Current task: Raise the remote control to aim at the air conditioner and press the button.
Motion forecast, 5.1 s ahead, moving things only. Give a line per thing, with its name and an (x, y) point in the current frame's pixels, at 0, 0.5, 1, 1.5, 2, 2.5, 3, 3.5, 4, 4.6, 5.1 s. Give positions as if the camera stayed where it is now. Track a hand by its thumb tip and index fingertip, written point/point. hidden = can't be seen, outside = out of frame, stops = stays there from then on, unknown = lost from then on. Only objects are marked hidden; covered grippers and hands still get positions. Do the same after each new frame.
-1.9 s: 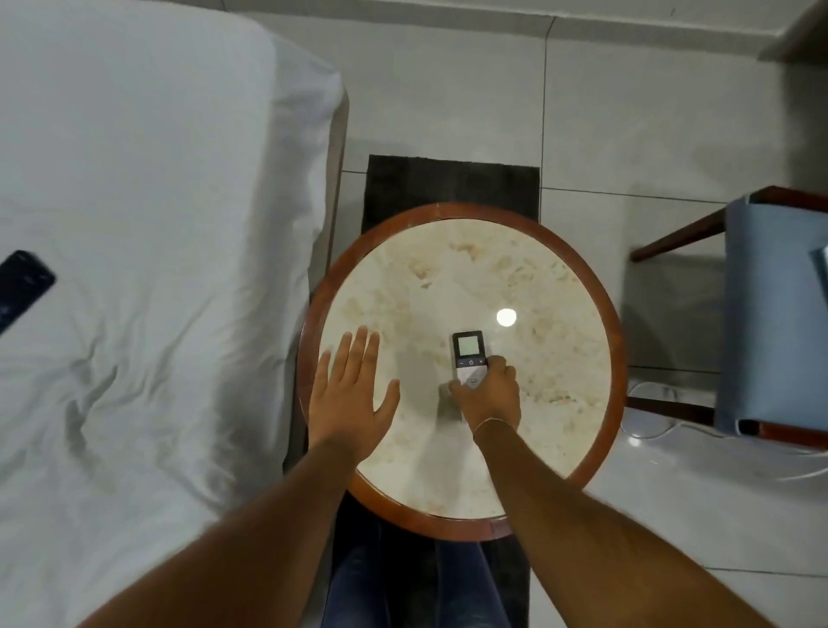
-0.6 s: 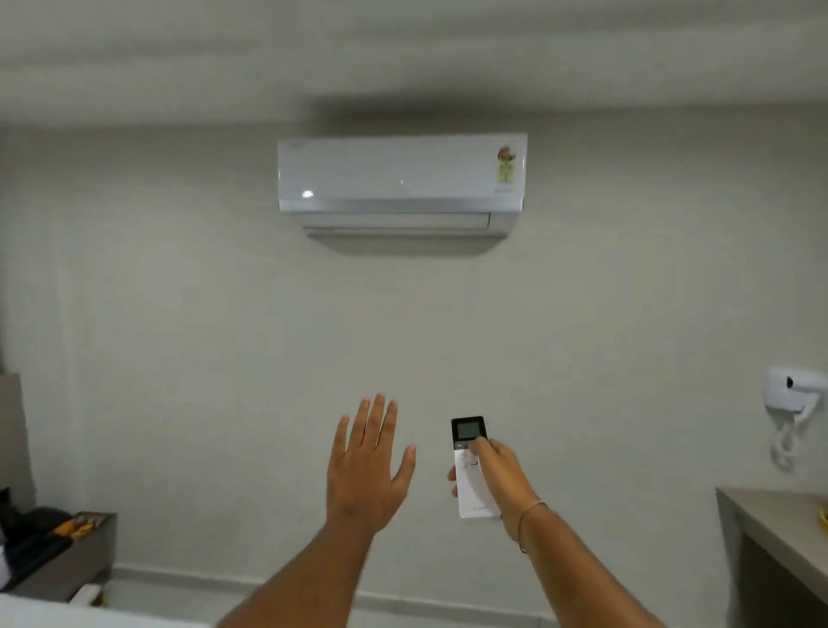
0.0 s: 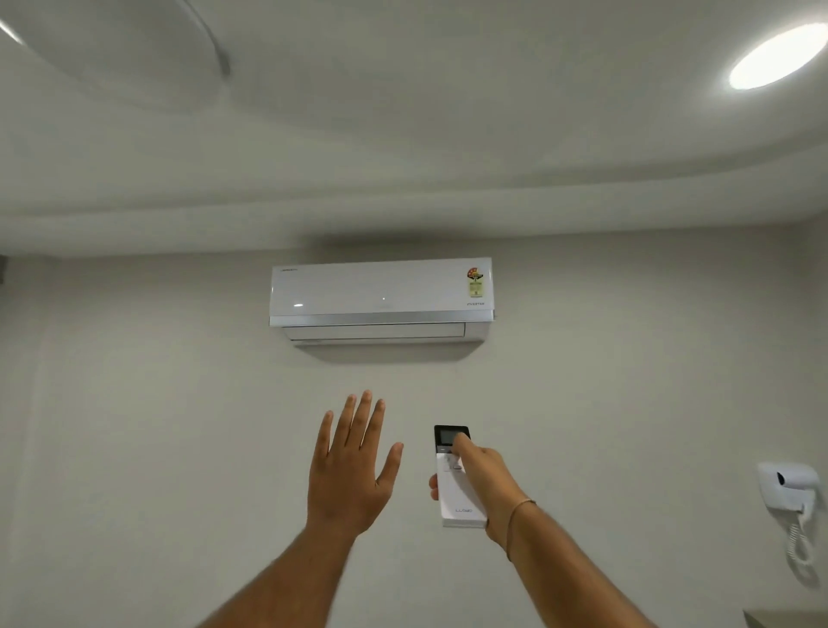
white and black air conditioner remote: (458, 475) (462, 464) (466, 460) (469, 459) (468, 466) stops
left hand: (392, 445)/(375, 402) (398, 434)/(378, 393) (395, 436)/(375, 394) (393, 439)/(373, 396) (393, 440)/(373, 399) (395, 438)/(374, 396) (398, 440)/(377, 397) (396, 442)/(377, 399) (384, 447)/(384, 439) (396, 440)/(380, 473) (403, 447)/(389, 408)
right hand: (455, 451)/(443, 466) (458, 439)/(445, 455) (463, 436)/(450, 451) (465, 436)/(454, 447) (465, 450)/(454, 454) (461, 461)/(443, 472) (456, 459)/(442, 467) (458, 445)/(450, 447) (460, 452)/(452, 450) (461, 453)/(453, 450) (458, 446)/(450, 445)

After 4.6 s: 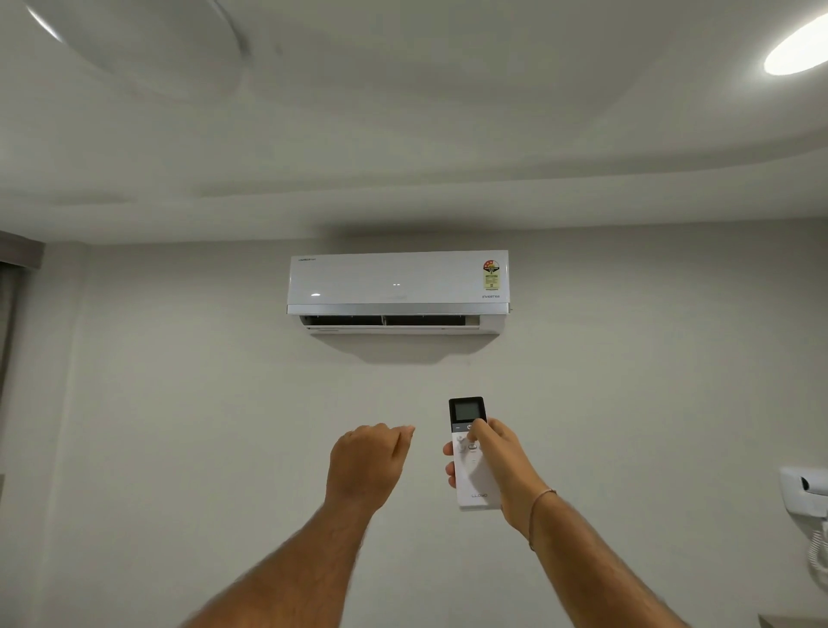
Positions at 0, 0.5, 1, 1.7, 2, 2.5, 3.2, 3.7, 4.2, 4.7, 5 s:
left hand: (406, 426)/(389, 457) (413, 433)/(400, 396) (404, 434)/(390, 392) stops
right hand: (469, 441)/(461, 438) (466, 433)/(459, 433) (460, 431)/(466, 418) (468, 435)/(479, 420) stops

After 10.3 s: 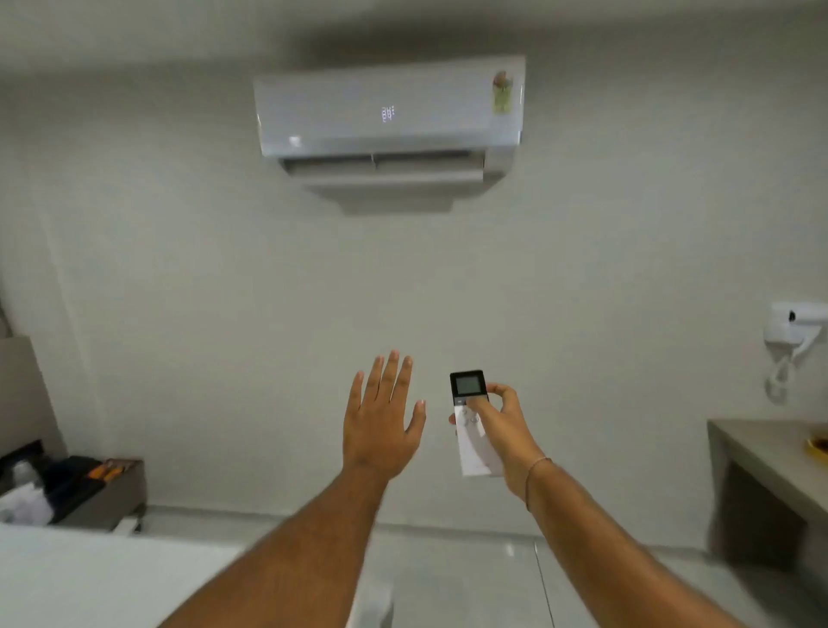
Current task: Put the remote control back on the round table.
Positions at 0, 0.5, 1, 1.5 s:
white and black air conditioner remote: (475, 423) outside outside outside
left hand: (420, 413)/(406, 368) outside outside outside
right hand: (469, 406)/(481, 402) outside outside outside

